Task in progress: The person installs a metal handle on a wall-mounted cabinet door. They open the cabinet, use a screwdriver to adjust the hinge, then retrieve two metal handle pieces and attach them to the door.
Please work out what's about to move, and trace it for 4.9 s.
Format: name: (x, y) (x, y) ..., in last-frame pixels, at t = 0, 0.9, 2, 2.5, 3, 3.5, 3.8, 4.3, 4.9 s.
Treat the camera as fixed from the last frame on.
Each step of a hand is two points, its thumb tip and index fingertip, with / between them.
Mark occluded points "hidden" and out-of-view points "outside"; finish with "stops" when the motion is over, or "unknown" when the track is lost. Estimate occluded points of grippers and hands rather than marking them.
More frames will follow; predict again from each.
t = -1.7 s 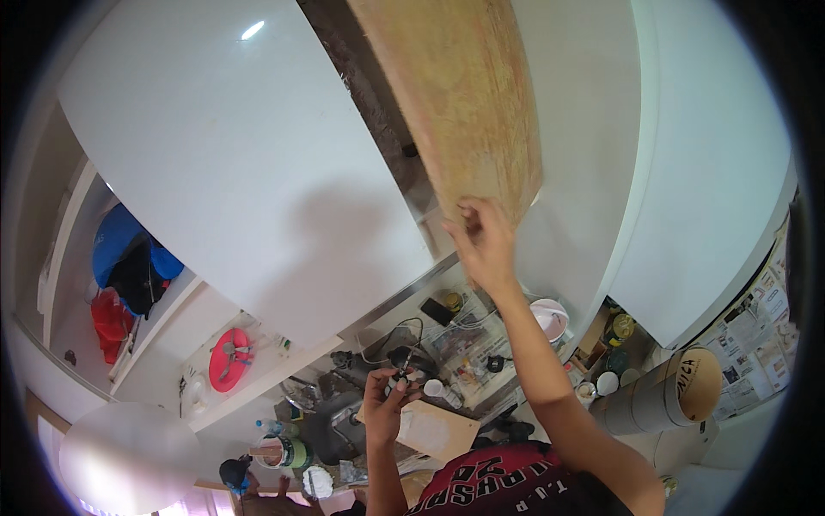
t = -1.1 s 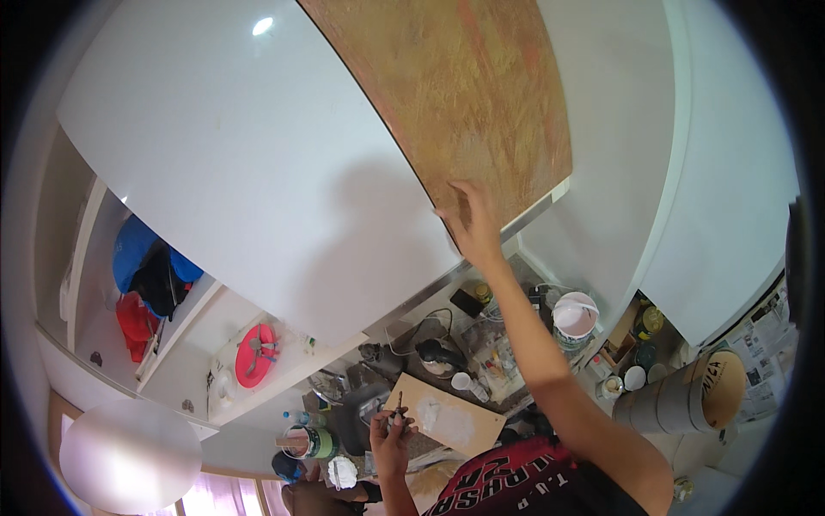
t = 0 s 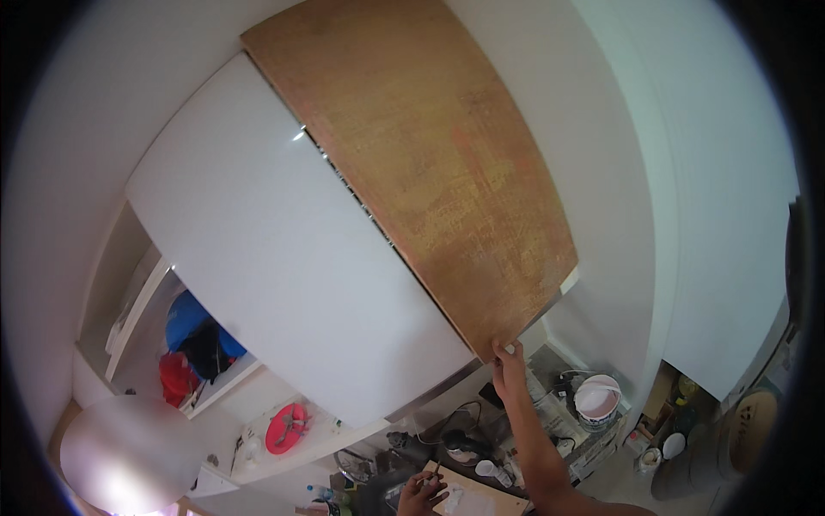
wooden cabinet door: (425, 161) (585, 144) (431, 186) (414, 164) (422, 178) (422, 178) (422, 178) (429, 195) (421, 172)
stubby screwdriver: (429, 482) (445, 478) (445, 483) (440, 488) (446, 487) (449, 493) stops
left hand: (434, 480)/(433, 473) (449, 474)/(450, 466) (452, 478)/(451, 470) (450, 488)/(451, 481) (453, 486)/(453, 478) (453, 492)/(456, 485) (452, 493)/(453, 488) (451, 490)/(450, 487) (455, 494)/(459, 487)
right hand: (497, 343)/(507, 335) (675, 314)/(656, 314) (518, 367)/(532, 348) (476, 343)/(497, 337) (493, 350)/(500, 347) (494, 372)/(494, 367) (489, 366)/(487, 360) (484, 352)/(481, 347) (499, 359)/(495, 360)

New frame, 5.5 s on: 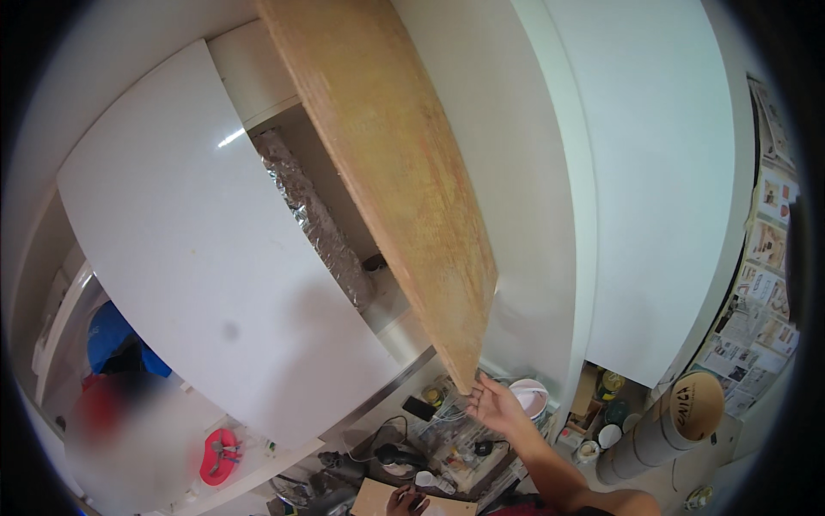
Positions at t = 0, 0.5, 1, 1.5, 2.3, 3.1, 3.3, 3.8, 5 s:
wooden cabinet door: (400, 181) (477, 161) (478, 162) (379, 193) (363, 178) (366, 166) (369, 168) (429, 159) (533, 176)
stubby screwdriver: (409, 495) (417, 491) (417, 493) (403, 496) (397, 500) (370, 486) (366, 480) (389, 462) (388, 135)
left hand: (418, 494)/(414, 486) (425, 487)/(422, 479) (423, 490)/(423, 483) (405, 490)/(404, 483) (399, 495)/(401, 490) (375, 481)/(370, 473) (369, 477)/(367, 468) (390, 461)/(389, 452) (399, 133)/(392, 131)
right hand: (484, 374)/(468, 380) (544, 372)/(529, 378) (549, 374)/(534, 376) (441, 373)/(441, 379) (411, 354)/(423, 363) (410, 352)/(409, 359) (423, 358)/(414, 361) (505, 372)/(491, 377) (579, 305)/(582, 282)

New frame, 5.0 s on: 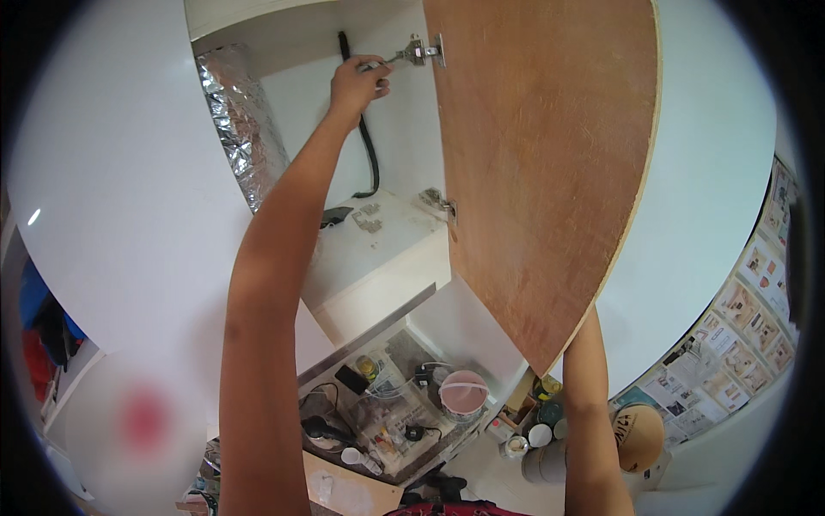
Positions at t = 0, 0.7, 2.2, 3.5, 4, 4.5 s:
wooden cabinet door: (548, 155) (338, 97) (327, 104) (365, 218) stops
stubby screwdriver: (375, 66) (88, 94) (199, 125) (167, 115) (234, 258) (331, 382)
left hand: (390, 65)/(381, 62) (117, 70)/(99, 73) (211, 125)/(217, 99) (191, 123)/(185, 111) unknown
right hand: (555, 313)/(561, 287) (314, 241)/(323, 184) (328, 337)/(328, 312) (509, 283)/(551, 266) unknown

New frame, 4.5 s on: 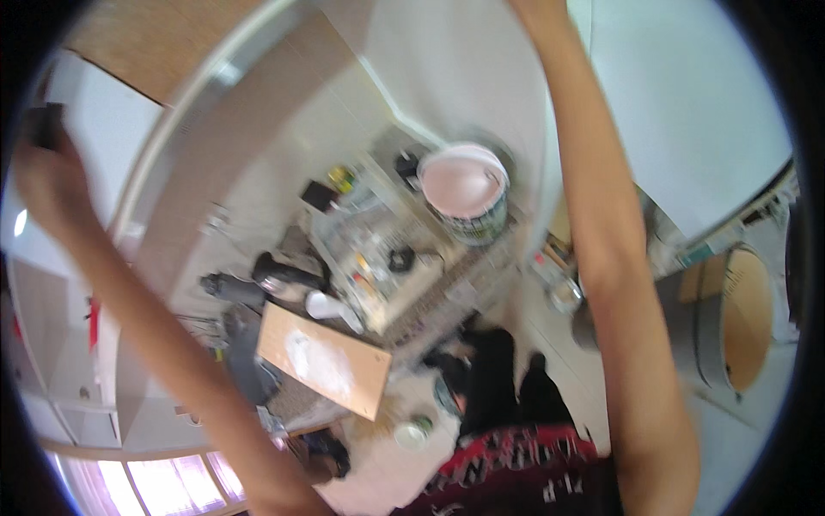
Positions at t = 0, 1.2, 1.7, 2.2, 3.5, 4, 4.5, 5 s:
stubby screwdriver: (45, 125) outside outside outside outside outside outside outside
left hand: (95, 106)/(76, 91) (172, 116)/(179, 104) (176, 117)/(181, 106) (169, 89)/(180, 83) (153, 90)/(158, 98) (180, 54)/(168, 80) outside (171, 108)/(184, 114)

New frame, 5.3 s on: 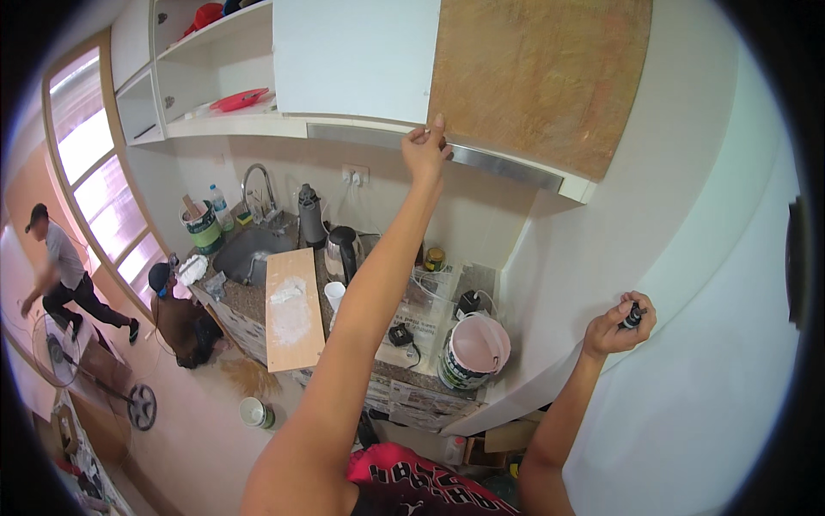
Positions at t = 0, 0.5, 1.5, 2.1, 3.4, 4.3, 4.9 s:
wooden cabinet door: (535, 64) (532, 124) (532, 124) hidden hidden hidden hidden
left hand: (443, 119)/(424, 130) (436, 127)/(431, 138) outside (201, 507)/(206, 506) (104, 398)/(108, 400) (72, 331)/(75, 334) (80, 296)/(81, 300)
right hand: (627, 303)/(643, 301) (631, 306)/(647, 308) (370, 313)/(380, 308) (406, 308)/(411, 302) (25, 268)/(19, 268) (58, 250)/(56, 251) (126, 272)/(129, 275)

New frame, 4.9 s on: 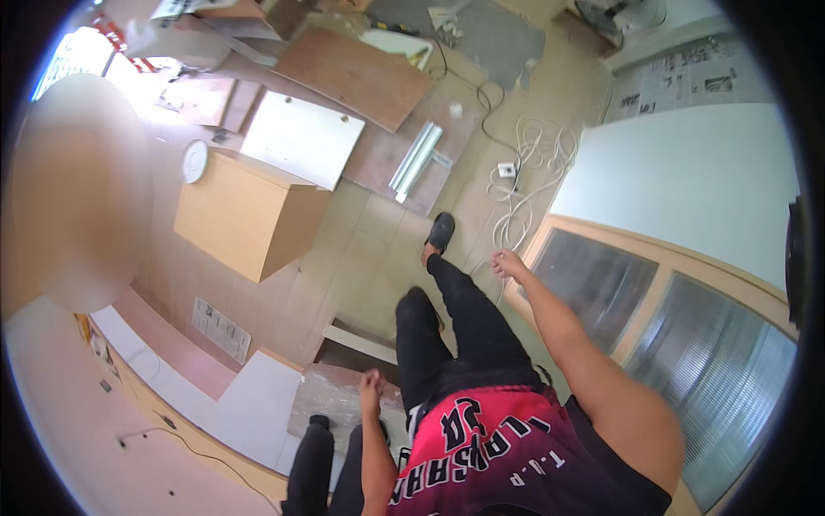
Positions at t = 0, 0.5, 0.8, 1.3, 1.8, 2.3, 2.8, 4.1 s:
aluminium handle profile: (410, 157) (410, 157) (412, 151) (376, 142) (357, 87) (356, 70) stops
aluminium handle profile: (420, 164) (420, 164) (420, 156) (415, 159) (410, 137) (377, 80) stops
left hand: (377, 372)/(379, 371) (395, 195)/(389, 187) (399, 187)/(397, 180) (371, 181)/(369, 178) (367, 131)/(362, 128) (371, 105)/(364, 106) (459, 187)/(460, 191) (453, 118)/(452, 125)
right hand: (491, 259)/(491, 257) (410, 192)/(420, 195) (406, 179)/(412, 183) (410, 171)/(427, 171) (400, 147)/(415, 148) (400, 55)/(406, 51) (434, 23)/(440, 21) (478, 23)/(471, 16)

